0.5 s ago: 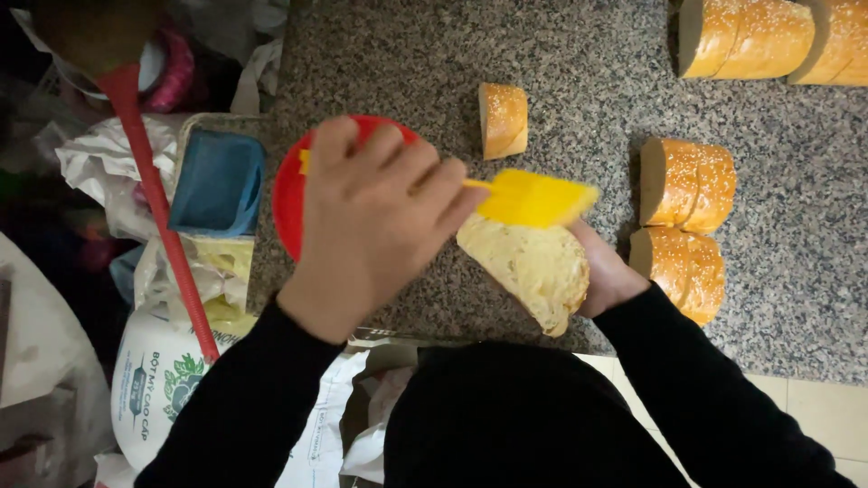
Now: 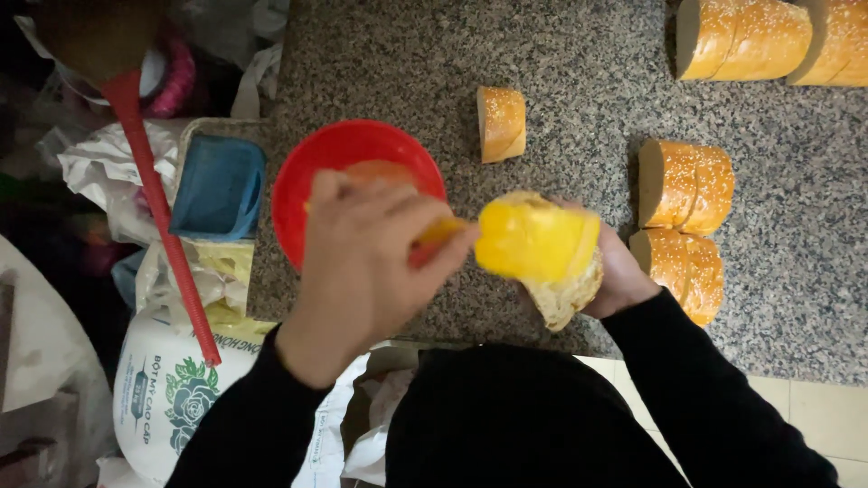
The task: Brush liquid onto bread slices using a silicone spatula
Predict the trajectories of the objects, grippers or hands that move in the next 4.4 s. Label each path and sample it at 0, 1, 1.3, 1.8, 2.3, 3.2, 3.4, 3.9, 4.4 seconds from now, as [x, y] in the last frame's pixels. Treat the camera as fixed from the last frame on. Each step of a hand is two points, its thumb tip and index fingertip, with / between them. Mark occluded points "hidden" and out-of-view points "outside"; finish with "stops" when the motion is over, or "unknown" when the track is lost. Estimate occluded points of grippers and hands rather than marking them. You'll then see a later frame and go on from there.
yellow silicone spatula: [499, 237] [431, 208] [486, 236] [460, 182] [486, 258] [516, 220] [571, 244] [545, 240] [550, 237]
sesame bread slice: [549, 264] [565, 242] [537, 254] [547, 256] [561, 232] [641, 250] [668, 251] [773, 202] [738, 199]
left hand: [478, 232]/[457, 237] [400, 207]/[387, 202] [470, 228]/[443, 217] [435, 179]/[412, 187] [470, 255]/[441, 258] [500, 212]/[467, 233] [553, 235]/[516, 257] [534, 242]/[506, 252] [540, 240]/[515, 251]
right hand: [563, 198]/[508, 218] [572, 185]/[516, 195] [546, 190]/[502, 211] [559, 193]/[519, 211] [584, 180]/[535, 194] [680, 202]/[616, 196] [713, 203]/[655, 190] [810, 165]/[803, 173] [759, 162]/[743, 173]

